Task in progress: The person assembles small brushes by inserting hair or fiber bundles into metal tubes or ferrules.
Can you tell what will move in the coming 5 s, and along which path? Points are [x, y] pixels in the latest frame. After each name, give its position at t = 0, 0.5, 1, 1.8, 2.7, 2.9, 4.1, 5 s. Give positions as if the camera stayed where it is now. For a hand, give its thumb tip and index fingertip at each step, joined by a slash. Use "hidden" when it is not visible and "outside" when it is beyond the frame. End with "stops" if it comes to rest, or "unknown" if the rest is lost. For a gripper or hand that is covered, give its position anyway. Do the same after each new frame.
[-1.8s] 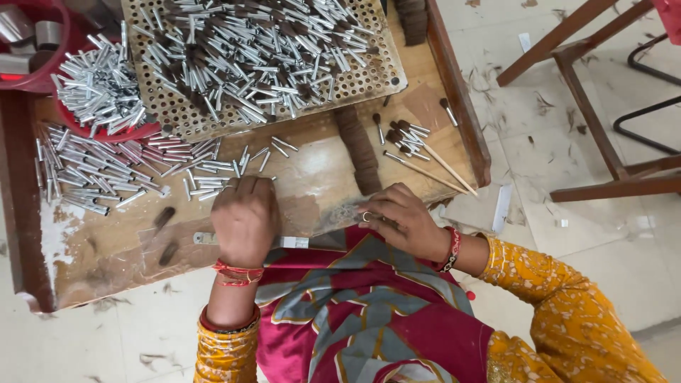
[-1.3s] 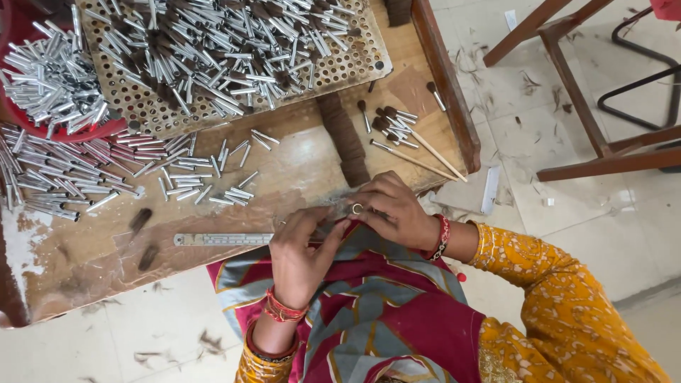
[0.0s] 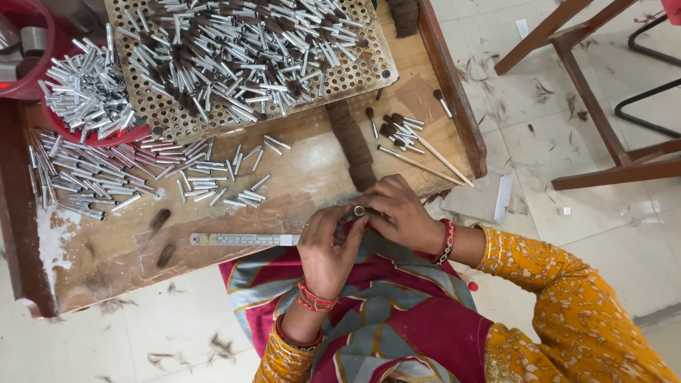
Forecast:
brown hair tuft: [359, 211] [356, 206] [357, 206] [362, 233] [361, 243] [363, 240] [363, 233] [359, 235]
left hand: [362, 218]/[347, 207] [353, 218]/[345, 207] [360, 220]/[346, 208] [359, 238]/[366, 237] [361, 249]/[364, 243] [352, 239]/[356, 236] [352, 236]/[353, 232] [352, 234]/[349, 232]
right hand: [368, 218]/[355, 204] [361, 221]/[351, 198] [360, 209]/[358, 202] [375, 237]/[369, 229] [378, 253]/[367, 243] [384, 245]/[369, 237] [384, 244]/[376, 237] [375, 244]/[367, 229]

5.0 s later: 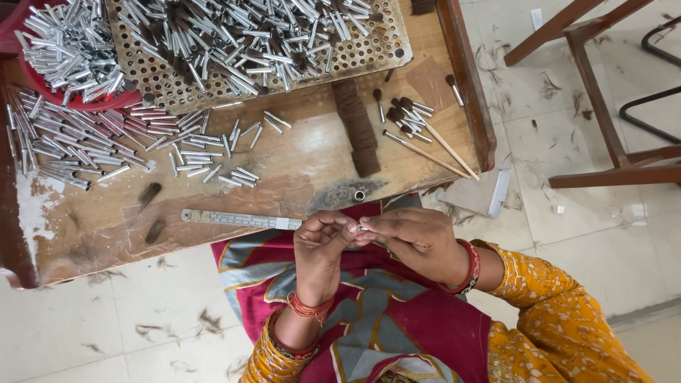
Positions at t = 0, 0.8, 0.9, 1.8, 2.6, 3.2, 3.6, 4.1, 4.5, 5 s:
thin metal-tipped wooden stick: [425, 154] [425, 154] [425, 154] [425, 154] [421, 154] [391, 213] [386, 213] [423, 159] stops
brown hair tuft: [359, 227] [362, 225] [362, 225] [371, 225] hidden hidden hidden [352, 207] [360, 217] [361, 216]
silver metal ferrule: [363, 229] [366, 232] [366, 232] [363, 227] [324, 206] [330, 202] [339, 204] [348, 210] [351, 213] [354, 216]
left hand: [351, 225]/[348, 223] [353, 230]/[347, 222] [356, 231]/[350, 225] [349, 230]/[345, 226] [325, 211]/[322, 203] [329, 205]/[327, 196] [339, 209]/[334, 201] [351, 218]/[348, 207] [362, 225]/[358, 217] [365, 227]/[362, 216]
right hand: [375, 236]/[369, 221] [380, 245]/[370, 223] [382, 244]/[371, 223] [376, 251]/[372, 218] [417, 166]/[416, 148] [395, 220]/[374, 208] [397, 222]/[376, 209] [395, 184]/[393, 174] [367, 220]/[367, 212] [369, 213]/[370, 210]

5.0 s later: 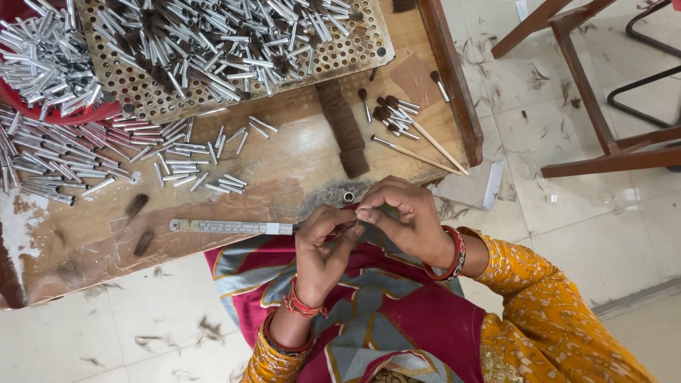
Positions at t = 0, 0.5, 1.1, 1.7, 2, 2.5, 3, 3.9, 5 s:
brown hair tuft: [356, 216] [352, 217] [341, 221] [341, 232] [342, 233] [332, 231] [302, 223] [322, 190] hidden
silver metal ferrule: [349, 217] [352, 221] [341, 228] [344, 245] [340, 242] [332, 236] [314, 226] [337, 193] hidden
left hand: [361, 228]/[357, 216] [347, 228]/[334, 218] [342, 233]/[334, 222] [347, 242]/[344, 234] [347, 243]/[343, 236] [333, 243]/[329, 234] [270, 222]/[266, 212] [278, 221]/[265, 208] [362, 177]/[360, 159]
right hand: [363, 213]/[364, 210] [359, 223]/[360, 219] [352, 237]/[353, 227] [343, 227]/[345, 224] [340, 226]/[344, 224] [344, 242]/[336, 220] [326, 235]/[314, 224] [345, 205]/[338, 192] [379, 193]/[378, 183]

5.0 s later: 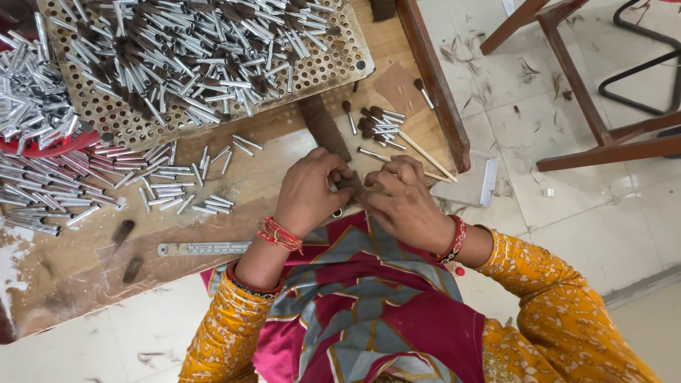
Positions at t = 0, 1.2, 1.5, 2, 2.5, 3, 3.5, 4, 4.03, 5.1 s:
small brass shaping cup: [337, 212] [337, 212] [337, 212] [337, 212] [340, 214] [345, 211] [347, 219] [351, 221] [350, 220] [345, 211]
brown hair tuft: [349, 185] [313, 224] [358, 234] [355, 232] [353, 210] [346, 208] [347, 216] [351, 219] [350, 219] [345, 210]
left hand: [348, 193]/[344, 175] [314, 221]/[304, 220] [352, 242]/[350, 228] [355, 242]/[358, 240] [345, 223]/[330, 202] [343, 218]/[340, 204] [343, 226]/[329, 199] [348, 230]/[328, 195] [346, 230]/[327, 194] [292, 221]/[285, 209]
right hand: [366, 209]/[364, 198] [370, 225]/[361, 211] [375, 245]/[364, 230] [369, 250]/[361, 239] [367, 214]/[361, 206] [359, 218]/[353, 206] [359, 236]/[345, 211] [357, 233]/[346, 215] [356, 231]/[347, 213] [351, 219]/[342, 206]

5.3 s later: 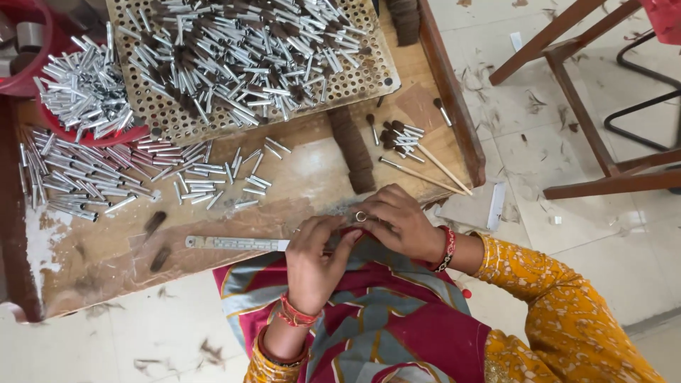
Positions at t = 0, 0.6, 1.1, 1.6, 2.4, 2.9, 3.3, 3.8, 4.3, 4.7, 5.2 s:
brown hair tuft: [361, 216] [360, 209] [358, 209] [358, 209] [364, 233] [366, 246] [366, 249] [368, 239] [367, 237] [367, 234] [363, 233]
left hand: [353, 232]/[341, 219] [362, 221]/[351, 211] [350, 220]/[347, 207] [355, 224]/[347, 211] [362, 241]/[367, 241] [362, 247]/[363, 244] [364, 249]/[369, 247] [244, 202]/[238, 200] [356, 244]/[356, 233] [358, 242]/[358, 239] [353, 236]/[352, 232]
right hand: [364, 224]/[355, 209] [368, 220]/[362, 204] [362, 221]/[353, 201] [365, 208]/[361, 202] [376, 239]/[371, 234] [381, 258]/[367, 230] [383, 255]/[369, 245] [381, 244]/[371, 236] [387, 250]/[380, 241] [391, 248]/[383, 240] [381, 246]/[372, 236]

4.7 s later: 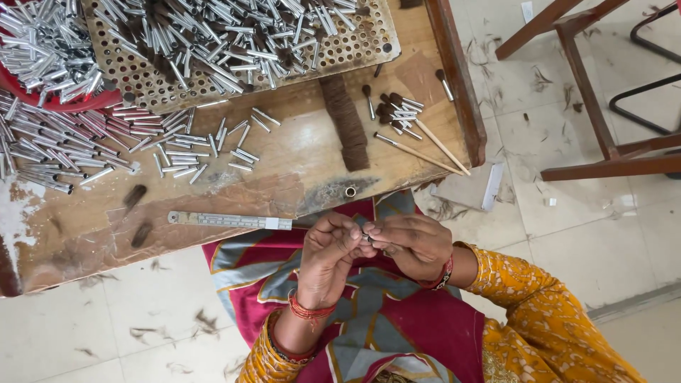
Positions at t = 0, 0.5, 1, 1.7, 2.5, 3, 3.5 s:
silver metal ferrule: [367, 237] [357, 232] [361, 230] [359, 229] [360, 229] [363, 230] [326, 205]
left hand: [352, 232]/[352, 228] [347, 226]/[346, 221] [349, 227]/[347, 224] [352, 232]/[345, 221] [348, 230]/[346, 225] [352, 231]/[350, 223] [330, 211]/[328, 202]
right hand: [387, 239]/[379, 231] [377, 237]/[367, 226] [374, 239]/[366, 224] [383, 242]/[371, 224] [372, 253]/[370, 220] [373, 239]/[369, 222] [415, 164]/[412, 142]

